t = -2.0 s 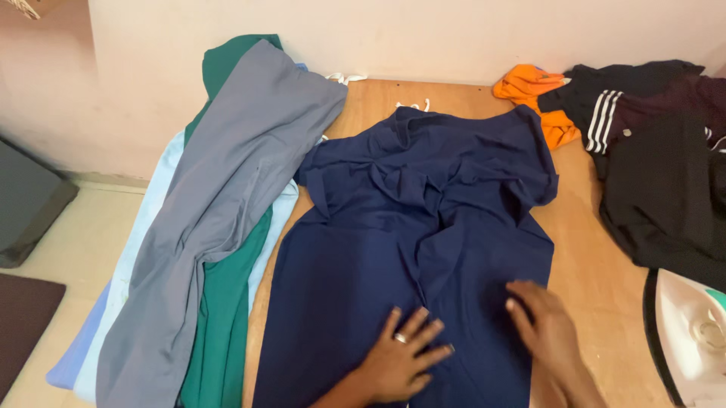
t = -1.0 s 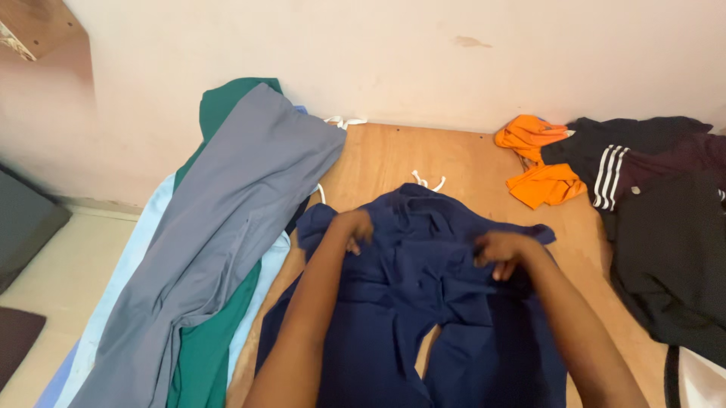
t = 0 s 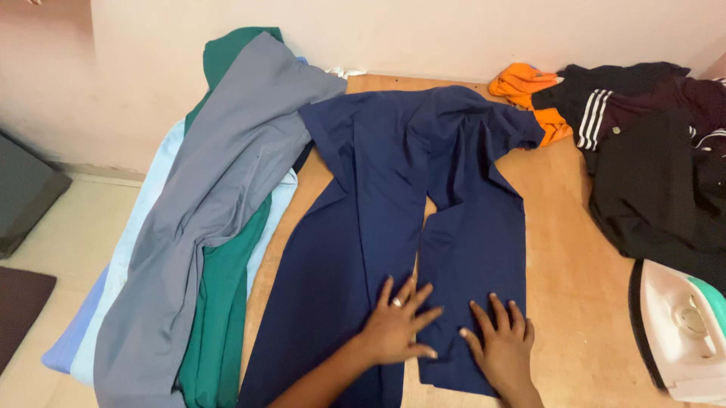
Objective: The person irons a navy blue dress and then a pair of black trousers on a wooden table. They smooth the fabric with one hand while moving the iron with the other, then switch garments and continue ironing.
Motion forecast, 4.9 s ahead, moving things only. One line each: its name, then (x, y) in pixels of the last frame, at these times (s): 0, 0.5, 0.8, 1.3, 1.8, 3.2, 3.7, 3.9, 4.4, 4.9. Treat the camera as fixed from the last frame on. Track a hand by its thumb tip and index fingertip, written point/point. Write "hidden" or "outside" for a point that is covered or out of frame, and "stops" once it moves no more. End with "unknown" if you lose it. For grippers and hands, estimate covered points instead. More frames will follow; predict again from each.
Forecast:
white and teal iron: (683, 326) (683, 326) (683, 326) (672, 326) (497, 292) (486, 217) (467, 267) (476, 210) (462, 327) (514, 223)
left hand: (435, 355)/(438, 308) (418, 405)/(423, 397) (423, 258)/(425, 233) (429, 218)/(420, 228) (381, 207)/(370, 199) (409, 232)/(394, 207) (385, 227)/(382, 210) stops
right hand: (462, 332)/(475, 304) (489, 404)/(484, 398) (499, 282)/(506, 265) (670, 292)/(711, 287) (487, 258)/(494, 235) (474, 180)/(485, 171) (452, 229)/(460, 220) (460, 171)/(472, 164) (444, 293)/(448, 268) (503, 184)/(515, 176)

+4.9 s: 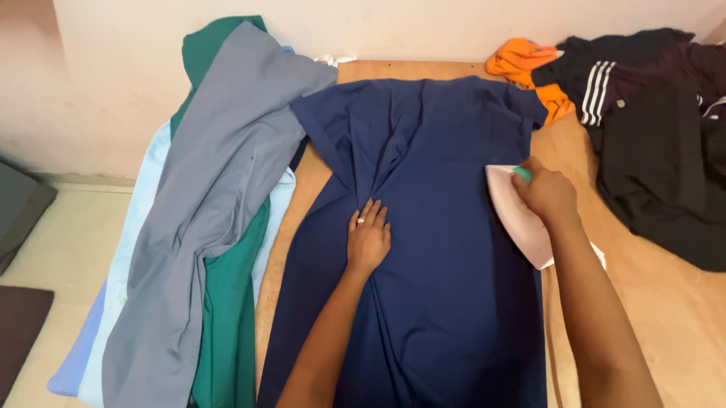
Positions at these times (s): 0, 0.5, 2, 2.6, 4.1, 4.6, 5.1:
white and teal iron: (522, 213) (464, 276) (483, 267) (474, 199) (483, 322) (527, 213) (475, 298)
left hand: (387, 225)/(384, 209) (385, 223)/(384, 206) (389, 226)/(385, 205) (384, 221)/(382, 203) (386, 226)/(384, 199) (414, 225)/(401, 198) (405, 221)/(397, 202)
right hand: (514, 176)/(525, 166) (445, 249)/(448, 236) (467, 251)/(471, 231) (460, 164)/(468, 148) (477, 305)/(470, 275) (522, 176)/(531, 163) (465, 283)/(456, 252)

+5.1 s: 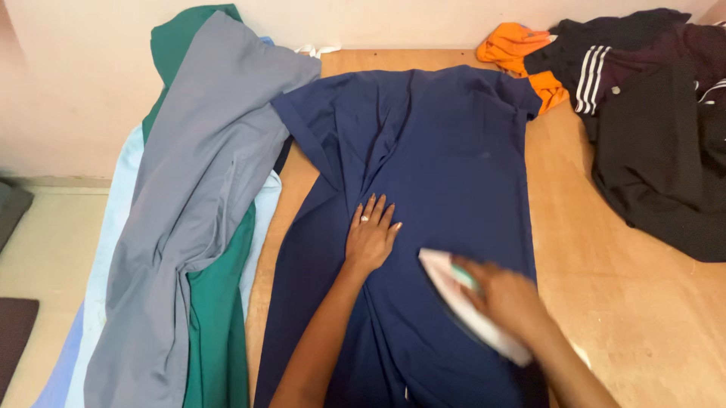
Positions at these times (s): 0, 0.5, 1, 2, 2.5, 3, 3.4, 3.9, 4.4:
white and teal iron: (474, 303) (480, 243) (483, 242) (468, 219) (468, 327) (512, 198) (468, 323) (494, 214) (422, 270)
left hand: (400, 224)/(391, 204) (392, 223)/(391, 206) (393, 223)/(392, 206) (390, 219)/(384, 200) (390, 220)/(383, 200) (392, 220)/(383, 201) (391, 223)/(384, 203) (395, 227)/(387, 204) (439, 245)/(414, 239)
right hand: (463, 288)/(453, 255) (473, 214)/(480, 194) (477, 216)/(481, 196) (463, 192)/(464, 169) (459, 317)/(452, 280) (508, 166)/(517, 147) (463, 303)/(452, 268) (484, 191)/(492, 156) (438, 242)/(439, 215)

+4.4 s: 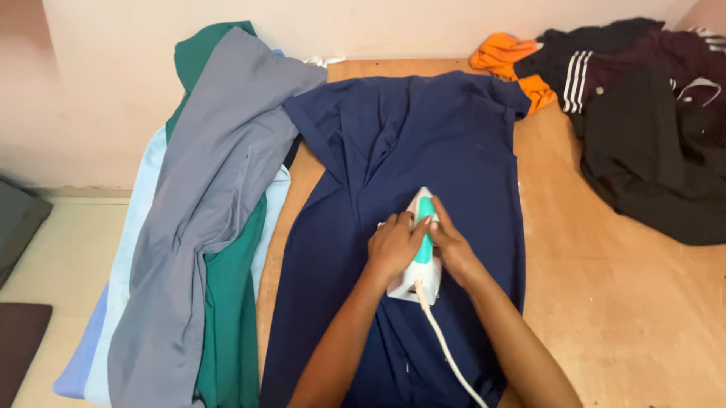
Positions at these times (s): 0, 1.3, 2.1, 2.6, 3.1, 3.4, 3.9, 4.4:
white and teal iron: (417, 249) (427, 201) (433, 199) (411, 232) (431, 247) (464, 289) (521, 207) (511, 218)
left hand: (432, 223)/(410, 221) (438, 185)/(418, 172) (447, 184)/(423, 158) (427, 221)/(405, 189) (450, 218)/(426, 202) (423, 236)/(406, 215) (422, 249)/(402, 221) (492, 370)/(492, 354)
right hand: (432, 223)/(433, 200) (479, 223)/(492, 202) (480, 226)/(492, 205) (482, 237)/(495, 214) (465, 233)/(476, 208) (460, 288)/(455, 234) (522, 192)/(524, 157) (502, 196)/(499, 174)

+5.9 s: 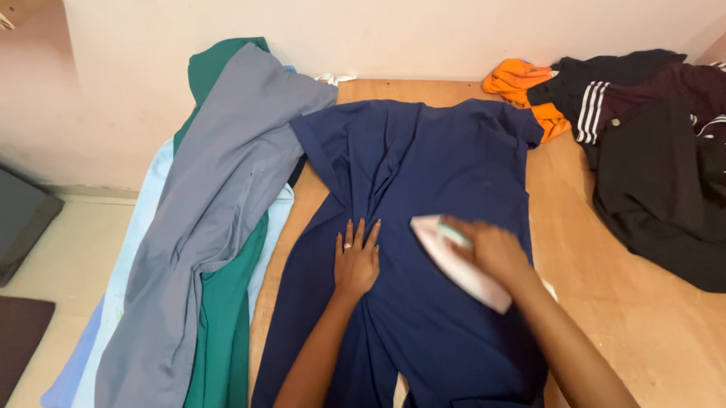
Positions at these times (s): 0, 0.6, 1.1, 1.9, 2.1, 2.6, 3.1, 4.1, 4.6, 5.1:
white and teal iron: (462, 261) (459, 295) (525, 220) (469, 208) (464, 218) (439, 232) (436, 283) (473, 333) (497, 216) (436, 254)
right hand: (451, 244)/(443, 220) (453, 274)/(456, 254) (519, 195)/(527, 170) (458, 184)/(470, 157) (454, 192)/(464, 173) (429, 209)/(433, 185) (426, 268)/(422, 235) (460, 315)/(458, 279) (488, 192)/(496, 167) (427, 231)/(428, 203)

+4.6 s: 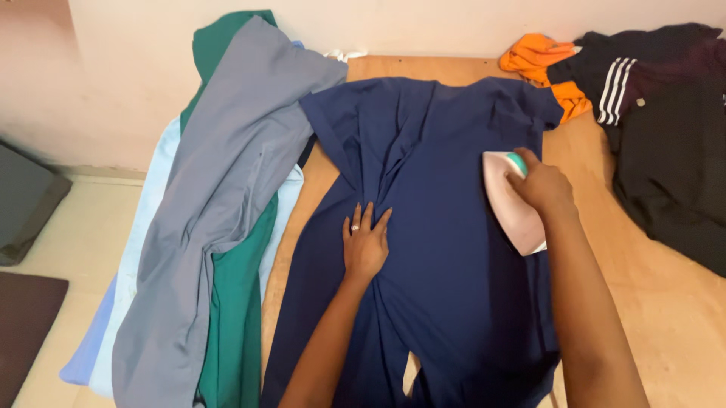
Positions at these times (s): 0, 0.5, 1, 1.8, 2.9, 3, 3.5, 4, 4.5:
white and teal iron: (515, 201) (451, 239) (445, 252) (519, 224) (478, 311) (475, 296) (467, 220) (436, 218) (459, 274)
left hand: (385, 228)/(387, 209) (384, 227)/(381, 210) (373, 229)/(374, 200) (388, 228)/(386, 211) (388, 231)/(386, 210) (386, 230)/(386, 209) (380, 227)/(379, 208) (374, 226)/(370, 203) (378, 216)/(374, 193)
right hand: (506, 176)/(516, 150) (443, 215)/(445, 187) (430, 240)/(425, 207) (511, 195)/(520, 168) (463, 301)/(457, 264) (458, 283)/(455, 248) (453, 201)/(455, 172) (421, 198)/(423, 170) (446, 256)/(445, 223)

